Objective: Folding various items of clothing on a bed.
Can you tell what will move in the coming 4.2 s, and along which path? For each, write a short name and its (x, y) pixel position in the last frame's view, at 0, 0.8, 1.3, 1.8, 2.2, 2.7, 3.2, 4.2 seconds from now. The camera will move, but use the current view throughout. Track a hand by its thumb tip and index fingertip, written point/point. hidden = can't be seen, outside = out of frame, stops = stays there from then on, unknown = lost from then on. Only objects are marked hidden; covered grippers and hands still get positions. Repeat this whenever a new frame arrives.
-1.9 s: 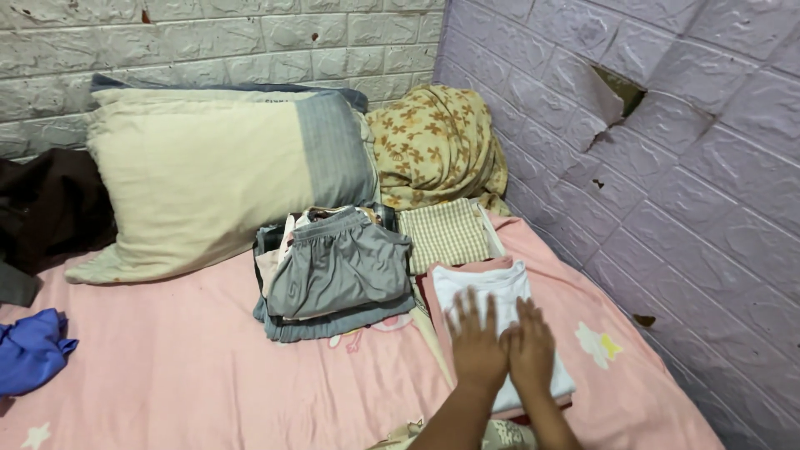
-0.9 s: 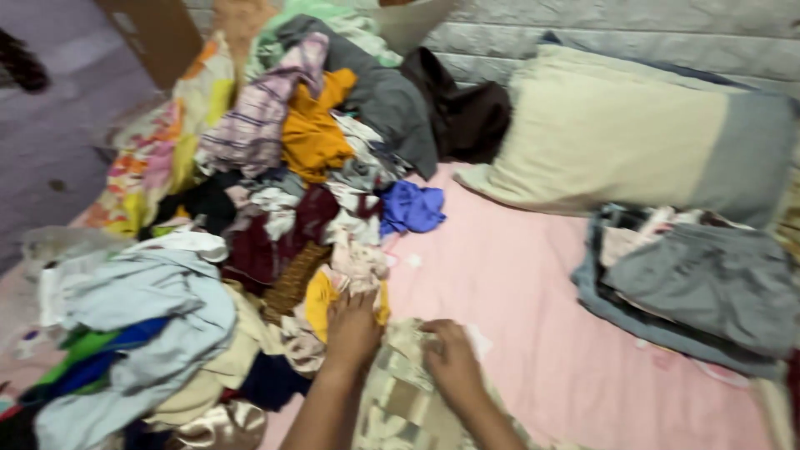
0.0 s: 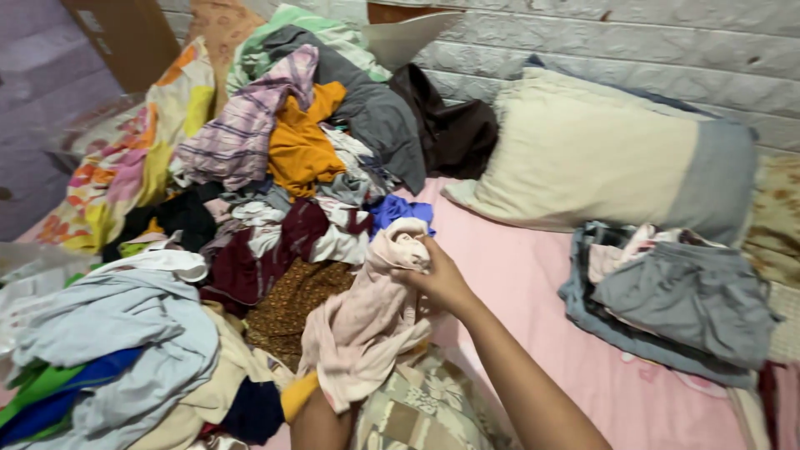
cream peach-print shorts: (400, 250) (489, 267) (604, 416) (682, 358) outside outside outside (781, 338)
small yellow shorts: (298, 394) (421, 342) (522, 393) (558, 401) (709, 404) (689, 414) (405, 272) (410, 281)
pale pink dotted pants: hidden (293, 301) (329, 319) stops
right hand: (395, 276)/(405, 240) (524, 216)/(543, 199) (595, 385)/(582, 341) (795, 353)/outside outside outside outside outside

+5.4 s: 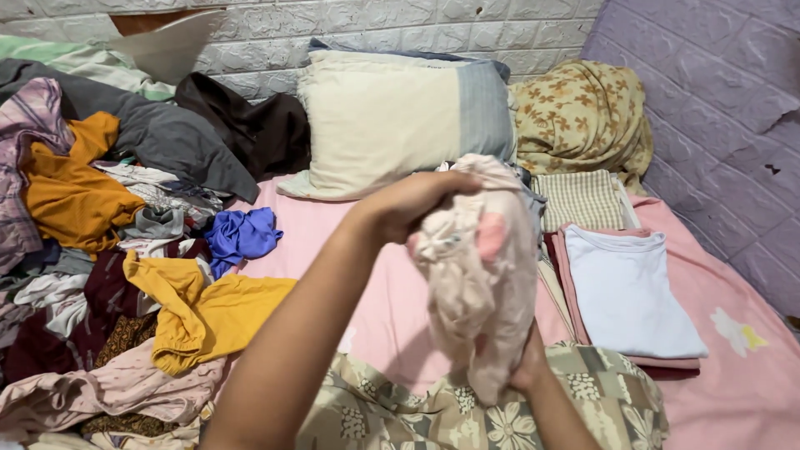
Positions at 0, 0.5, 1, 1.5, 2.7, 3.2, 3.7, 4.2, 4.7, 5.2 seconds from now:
cream peach-print shorts: (478, 269) (447, 293) (423, 327) (422, 321) (418, 327) (422, 326) (425, 324) (403, 322) (370, 319) (365, 321)
left hand: (473, 185)/(480, 203) (338, 221)/(373, 226) (353, 321)/(336, 314) (349, 321)/(330, 309) (331, 326)/(332, 321) (340, 303)/(323, 295) (346, 287)/(327, 271) (365, 300)/(373, 306) (349, 309)/(348, 297) (355, 301)/(360, 306)
right hand: (520, 308)/(487, 294) (547, 280)/(521, 277) (484, 327)/(507, 342) (490, 342)/(499, 315) (496, 372)/(503, 368) (475, 302)/(499, 300) (481, 309)/(506, 310) (438, 305)/(441, 286) (382, 325)/(393, 305) (382, 339)/(389, 315)

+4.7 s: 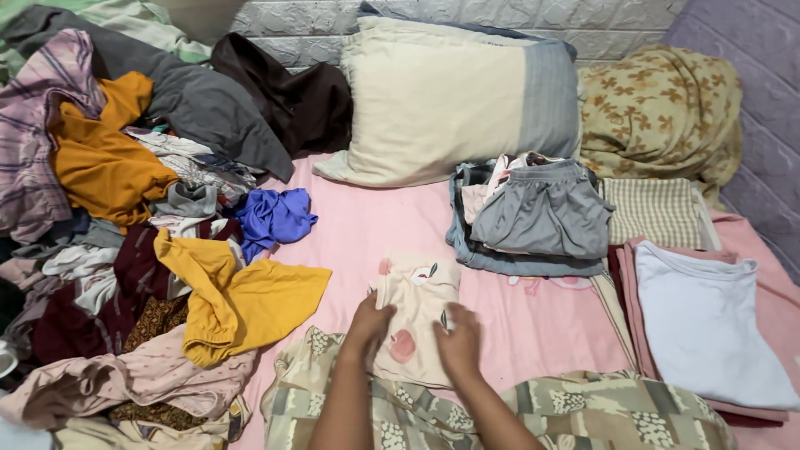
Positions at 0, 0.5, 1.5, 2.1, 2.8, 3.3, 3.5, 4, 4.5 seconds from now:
cream peach-print shorts: (416, 319) (412, 321) (474, 339) (476, 350) (570, 195) (558, 192) (556, 190) (556, 197) (547, 204)
small yellow shorts: (238, 300) (238, 300) (238, 300) (238, 300) (238, 300) (238, 300) (238, 300) (238, 300) (254, 298)
left hand: (395, 306)/(393, 293) (404, 301)/(407, 305) (433, 338)/(410, 331) (424, 362)/(400, 341) (518, 181)/(513, 170) (558, 198)/(565, 170) (550, 198)/(558, 167) (530, 215)/(533, 186) (226, 331)/(210, 320)
right hand: (430, 328)/(443, 307) (428, 342)/(436, 316) (512, 367)/(521, 345) (532, 362)/(548, 354) (633, 194)/(640, 186) (555, 200)/(572, 173) (547, 200)/(562, 171) (544, 213)/(565, 182) (401, 371)/(398, 360)

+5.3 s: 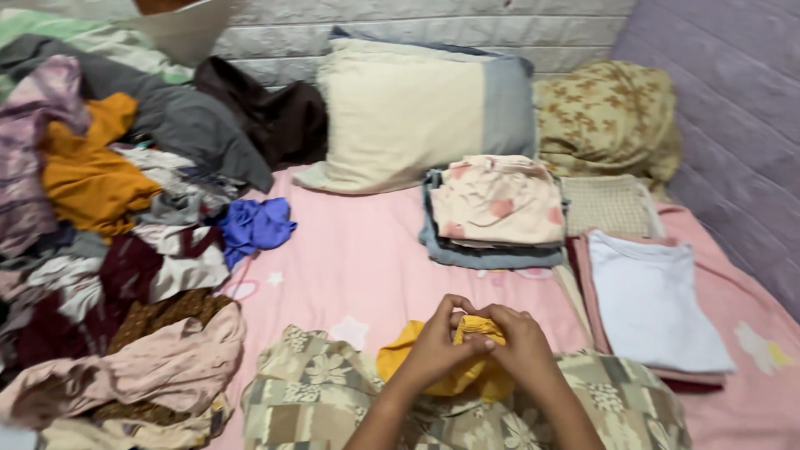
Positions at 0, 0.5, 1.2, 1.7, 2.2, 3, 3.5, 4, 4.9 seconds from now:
small yellow shorts: (450, 356) (483, 324) (454, 297) (437, 343) (446, 265) (457, 305) (456, 306) (457, 296) (507, 190)
left hand: (490, 342)/(472, 312) (441, 319)/(423, 304) (462, 296)/(458, 295) (449, 322)/(458, 297) (426, 238)/(440, 222) (444, 311)/(445, 294) (437, 296)/(407, 295) (436, 282)/(422, 272) (510, 207)/(507, 182)
right hand: (482, 338)/(479, 315) (521, 290)/(525, 284) (447, 351)/(440, 330) (485, 343)/(492, 292) (493, 287)/(494, 275) (472, 339)/(470, 334) (486, 309)/(511, 293) (489, 296)/(497, 290) (512, 208)/(517, 184)

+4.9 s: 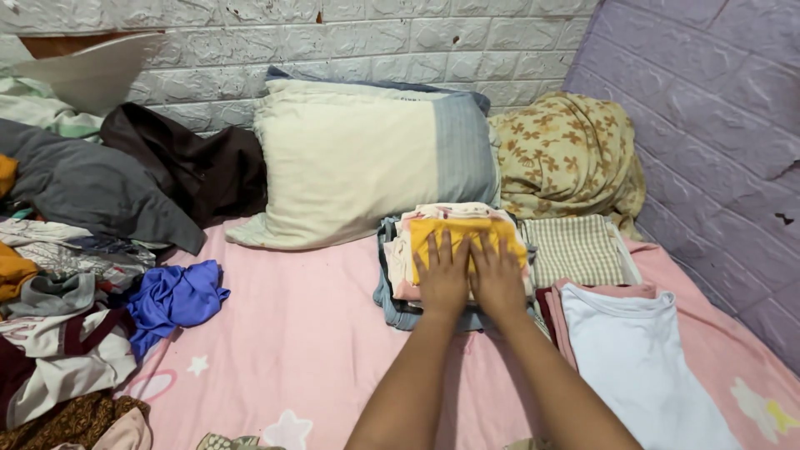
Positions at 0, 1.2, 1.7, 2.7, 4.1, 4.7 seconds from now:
small yellow shorts: (465, 246) (461, 285) stops
pale pink dotted pants: (122, 434) outside (307, 428) (379, 442) outside outside
left hand: (470, 267)/(465, 238) outside outside/(260, 425) outside/(310, 437) (345, 430)/(353, 430) outside
right hand: (473, 268)/(475, 241) outside outside/(328, 439) outside/(429, 444) (457, 425)/(454, 409) outside

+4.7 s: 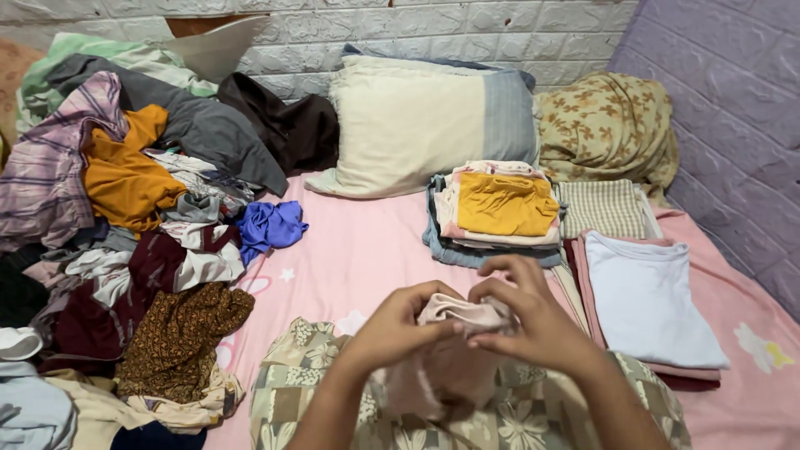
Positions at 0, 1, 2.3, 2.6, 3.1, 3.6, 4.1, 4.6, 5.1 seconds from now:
pale pink dotted pants: (448, 350) (462, 292) (459, 305) (485, 269) (511, 194) (505, 195) (509, 201) (446, 202) hidden
left hand: (455, 325)/(456, 307) (410, 313)/(422, 307) (426, 313)/(411, 308) (439, 273)/(424, 258) (467, 204)/(455, 189) (501, 201)/(501, 173) (486, 221)/(481, 193) (254, 239)/(239, 226) (253, 251)/(249, 243)
right hand: (472, 346)/(478, 300) (512, 341)/(510, 320) (492, 326)/(509, 312) (523, 276)/(525, 266) (547, 201)/(555, 187) (506, 198)/(525, 167) (499, 242)/(507, 215) unknown

